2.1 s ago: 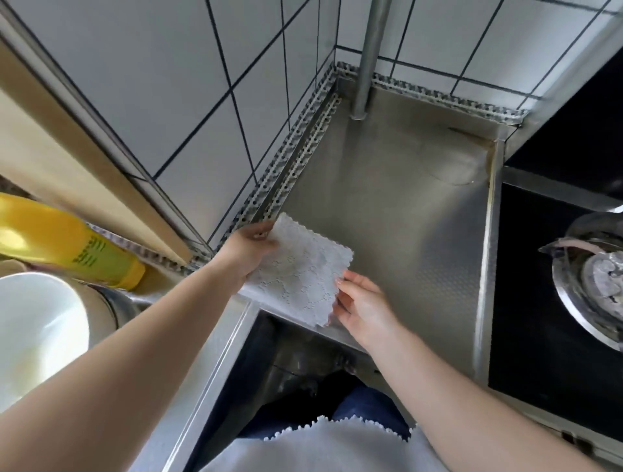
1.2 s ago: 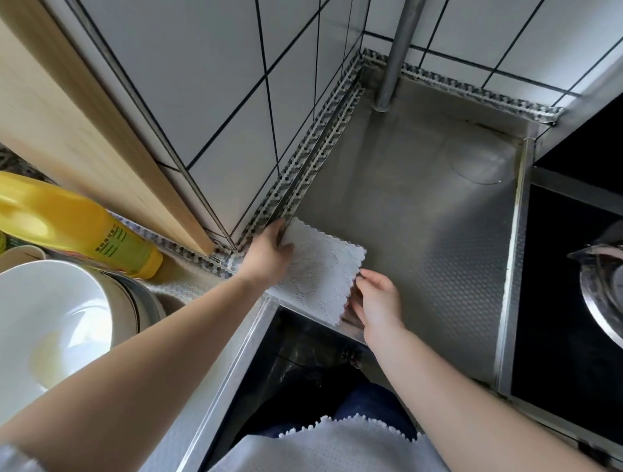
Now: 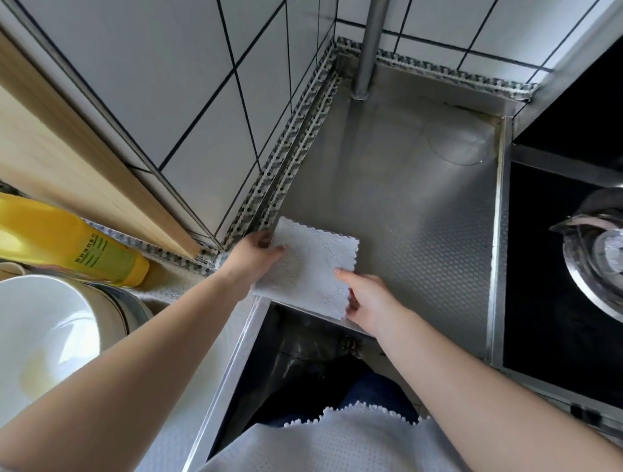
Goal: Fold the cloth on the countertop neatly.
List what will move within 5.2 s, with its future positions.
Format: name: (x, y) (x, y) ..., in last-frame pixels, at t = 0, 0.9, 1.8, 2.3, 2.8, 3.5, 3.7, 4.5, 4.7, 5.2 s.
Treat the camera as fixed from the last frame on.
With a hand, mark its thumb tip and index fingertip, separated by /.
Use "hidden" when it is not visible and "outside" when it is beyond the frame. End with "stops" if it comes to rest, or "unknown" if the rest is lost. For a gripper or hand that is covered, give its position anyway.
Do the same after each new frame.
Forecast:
folded light gray cloth stack: (308, 268) outside outside outside hidden hidden hidden hidden hidden hidden
left hand: (286, 244)/(274, 230) outside/(602, 432) outside unknown
right hand: (331, 272)/(334, 278) outside outside outside unknown

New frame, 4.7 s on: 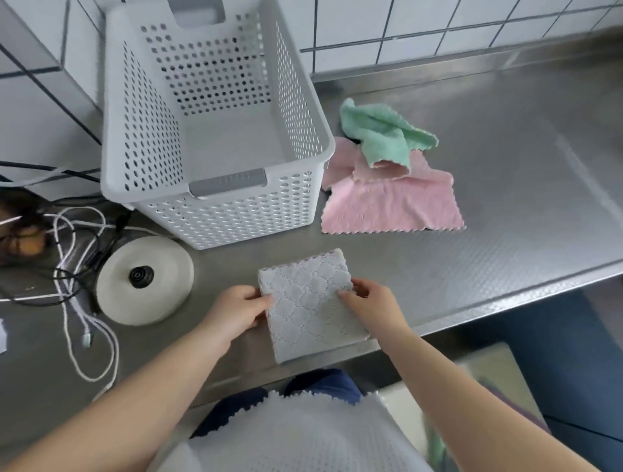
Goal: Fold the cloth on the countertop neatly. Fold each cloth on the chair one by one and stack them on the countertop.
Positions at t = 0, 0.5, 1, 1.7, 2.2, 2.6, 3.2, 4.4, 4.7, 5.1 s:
left hand: (272, 297)/(275, 296) (311, 321)/(299, 280) (295, 313)/(287, 268) outside outside outside outside outside outside outside
right hand: (338, 287)/(343, 277) (308, 306)/(311, 271) (314, 301)/(324, 260) outside outside outside outside outside outside outside

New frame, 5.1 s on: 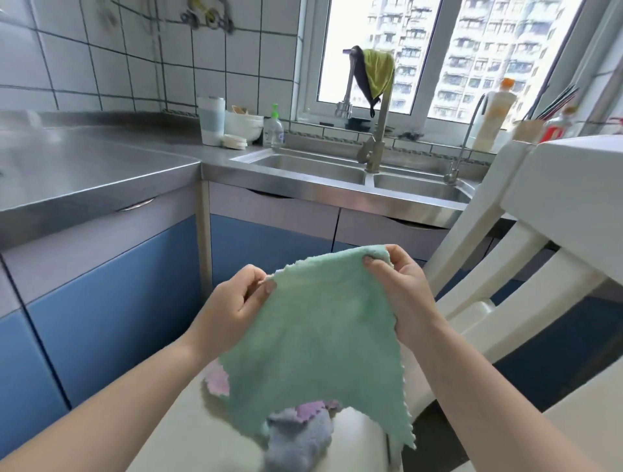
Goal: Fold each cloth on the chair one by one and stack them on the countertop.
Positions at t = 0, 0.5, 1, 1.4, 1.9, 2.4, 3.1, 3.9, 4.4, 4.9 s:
green cloth with pink underside: (316, 341) (271, 332) (185, 337) outside outside outside (195, 469) outside outside outside
left hand: (275, 282)/(265, 294) (188, 308)/(185, 305) (87, 365)/(69, 362) outside outside (111, 471)/outside outside/(192, 462) outside/(192, 450) outside outside
right hand: (364, 262)/(368, 261) (332, 262)/(319, 255) (290, 334)/(281, 309) (299, 469)/outside (264, 407)/(276, 412) (261, 397)/(271, 404) outside/(195, 452) outside outside outside

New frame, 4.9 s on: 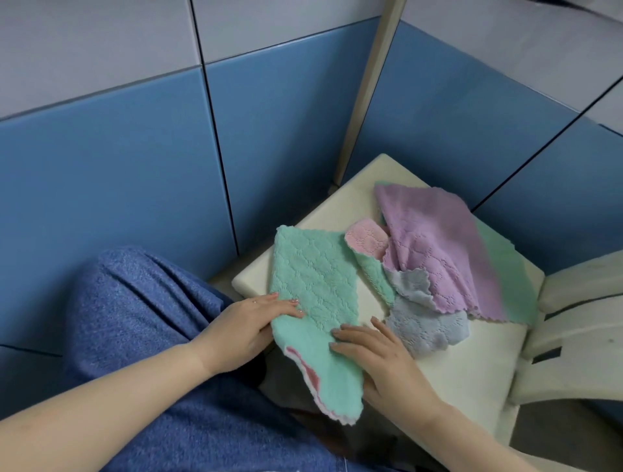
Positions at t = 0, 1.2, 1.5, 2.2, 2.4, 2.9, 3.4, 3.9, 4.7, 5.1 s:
green cloth with pink underside: (316, 311) (316, 277) (311, 272) (304, 278) (288, 278) (265, 213) outside hidden hidden hidden
left hand: (277, 321)/(301, 311) (316, 289)/(315, 257) (311, 288)/(310, 268) (272, 265)/(268, 262) (264, 264)/(260, 258) (223, 187)/(221, 180) outside unknown
right hand: (357, 366)/(331, 342) (353, 265)/(355, 271) (315, 282)/(313, 254) (327, 296)/(337, 271) (319, 290)/(321, 269) (312, 224)/(310, 216) outside unknown

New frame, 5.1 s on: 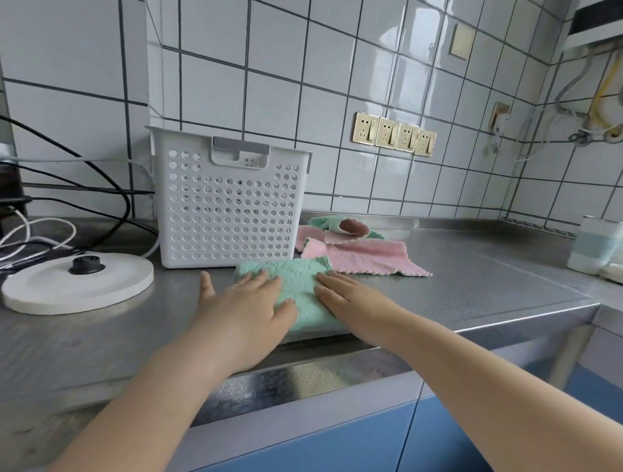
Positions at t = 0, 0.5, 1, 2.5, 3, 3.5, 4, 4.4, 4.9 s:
left hand: (287, 295)/(278, 266) (425, 306)/(439, 292) outside outside outside (541, 453)/(562, 470) outside outside outside
right hand: (312, 285)/(312, 269) (466, 299)/(461, 297) outside outside unknown

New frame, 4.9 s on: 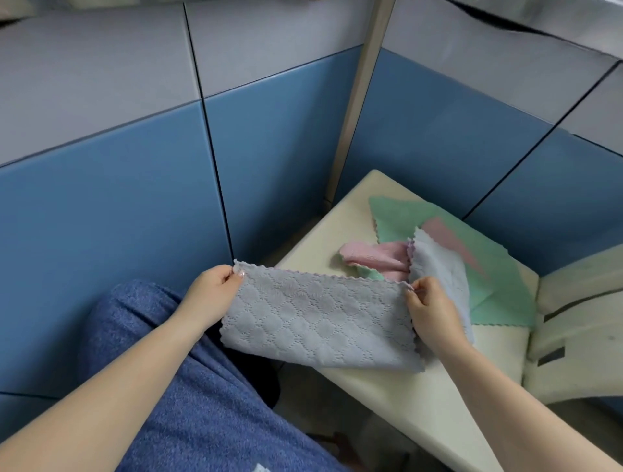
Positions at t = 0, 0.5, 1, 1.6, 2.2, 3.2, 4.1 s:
gray cloth with purple underside: (323, 318) (326, 318) (327, 312) (330, 311) (315, 312) (325, 340) (321, 296)
left hand: (239, 270)/(230, 291) (246, 271)/(242, 274) (324, 322)/(330, 291) (297, 315)/(291, 284) (300, 384)/(323, 347) (294, 355)/(318, 339) (288, 308)/(279, 277)
right hand: (404, 285)/(409, 294) (405, 283)/(408, 281) (323, 319)/(323, 286) (358, 340)/(365, 301) (346, 309)/(326, 289) (367, 357)/(339, 330) (352, 286)/(356, 308)

